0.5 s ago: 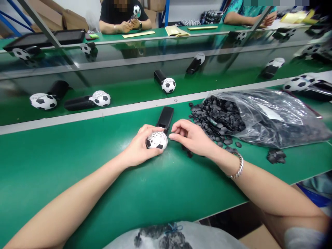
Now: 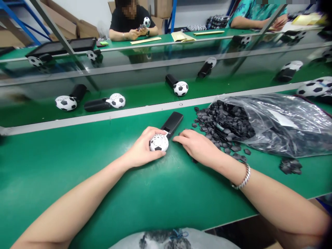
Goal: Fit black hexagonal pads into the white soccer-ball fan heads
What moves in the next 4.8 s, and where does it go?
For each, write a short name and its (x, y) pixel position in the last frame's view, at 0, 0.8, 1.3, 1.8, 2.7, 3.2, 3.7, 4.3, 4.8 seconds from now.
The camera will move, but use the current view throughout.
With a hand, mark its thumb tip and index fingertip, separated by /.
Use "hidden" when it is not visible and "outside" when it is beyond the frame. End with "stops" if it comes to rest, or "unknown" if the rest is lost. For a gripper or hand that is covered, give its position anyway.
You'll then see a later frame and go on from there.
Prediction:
right hand: (181, 142)/(174, 141) (175, 147)/(171, 147) (173, 147)/(169, 148) (171, 149)/(169, 151) (169, 149)/(170, 149) (168, 151)/(167, 151) (171, 150)/(168, 151) (179, 142)/(171, 140) (171, 150)/(170, 151)

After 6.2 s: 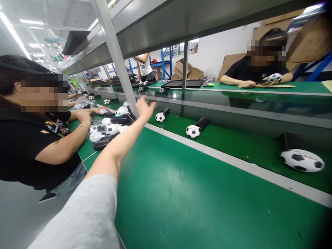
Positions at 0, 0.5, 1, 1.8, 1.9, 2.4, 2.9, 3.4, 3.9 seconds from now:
soccer-ball fan with black handle: hidden hidden (162, 122) (289, 238) (292, 243) (290, 243) outside outside (286, 238)

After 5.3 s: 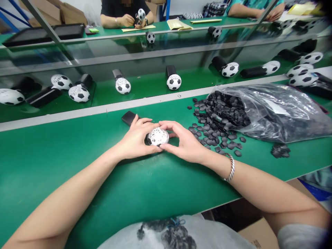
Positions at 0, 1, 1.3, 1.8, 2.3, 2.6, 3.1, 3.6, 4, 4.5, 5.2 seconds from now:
left hand: (162, 150)/(164, 127) (164, 152)/(166, 126) (165, 150)/(168, 130) (163, 146)/(167, 130) (167, 146)/(169, 127) (165, 145)/(165, 117) (160, 145)/(162, 125) (160, 147)/(162, 126) (161, 148)/(163, 127) (163, 149)/(165, 129) (165, 149)/(166, 130)
right hand: (161, 146)/(160, 130) (184, 132)/(185, 128) (185, 127)/(180, 128) (171, 141)/(165, 144) (161, 142)/(165, 130) (167, 137)/(170, 130) (182, 130)/(176, 130) (172, 139)/(167, 141) (164, 143)/(166, 144) (160, 145)/(164, 143) (161, 143)/(164, 142)

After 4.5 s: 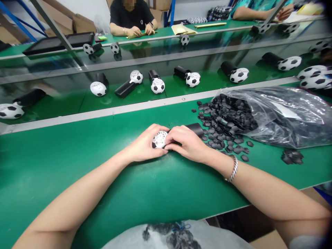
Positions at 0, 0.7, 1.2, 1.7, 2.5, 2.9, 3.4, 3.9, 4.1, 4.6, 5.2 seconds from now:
soccer-ball fan with black handle: (161, 139) (161, 140) (163, 136) (90, 92) (101, 90) stops
soccer-ball fan with black handle: (99, 86) (99, 86) (99, 86) (99, 86) (134, 81) (142, 144) (162, 135) (167, 135) (165, 134) (167, 134) (168, 134)
black hexagonal pad: hidden hidden hidden hidden hidden hidden (183, 126) (183, 127) (182, 127) (170, 142) (169, 141)
left hand: (167, 152)/(169, 132) (169, 151)/(170, 133) (167, 147)/(169, 132) (99, 100)/(89, 93) (138, 96)/(135, 81) (151, 158)/(151, 128) (165, 145)/(159, 127) (160, 145)/(163, 122) (164, 145)/(160, 122) (169, 145)/(164, 121) (169, 143)/(165, 124)
right hand: (164, 147)/(169, 146) (165, 145)/(168, 145) (166, 143)/(169, 142) (196, 131)/(197, 119) (202, 125)/(198, 126) (209, 122)/(201, 124) (187, 126)/(184, 127) (183, 129)/(177, 123) (184, 129)/(182, 128) (174, 141)/(173, 142) (172, 141)/(174, 132)

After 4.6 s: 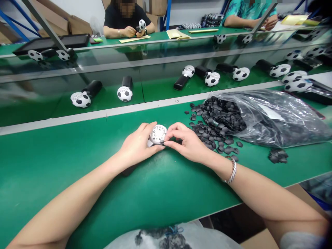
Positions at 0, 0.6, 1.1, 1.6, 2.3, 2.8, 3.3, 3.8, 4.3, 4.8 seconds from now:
black hexagonal pad: hidden hidden hidden (180, 128) (162, 145) hidden hidden hidden hidden hidden
left hand: (162, 147)/(157, 123) (162, 144)/(159, 126) (152, 140)/(159, 123) (146, 140)/(164, 126) (156, 151)/(166, 129) (168, 150)/(165, 132) (158, 142)/(154, 122) unknown
right hand: (166, 142)/(166, 143) (165, 142)/(167, 133) (184, 126)/(186, 123) (182, 131)/(185, 130) (168, 146)/(163, 147) (162, 146)/(163, 135) (188, 133)/(188, 131) (187, 134)/(189, 134) (174, 139)/(172, 141) (165, 143)/(167, 143)

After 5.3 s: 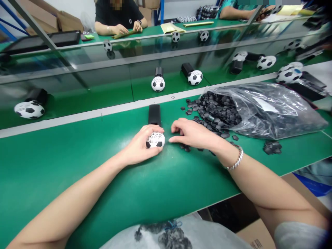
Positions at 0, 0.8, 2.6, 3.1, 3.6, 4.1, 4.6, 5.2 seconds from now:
soccer-ball fan with black handle: (155, 138) (152, 139) (9, 113) stops
soccer-ball fan with black handle: hidden hidden outside outside (126, 126) (120, 136) (80, 132) (127, 151)
left hand: (164, 147)/(164, 133) (152, 148)/(161, 133) outside outside (136, 108)/(136, 112) (125, 139)/(122, 115) (90, 138)/(79, 124) (113, 169)/(126, 151)
right hand: (169, 141)/(172, 135) (164, 141)/(162, 144) unknown

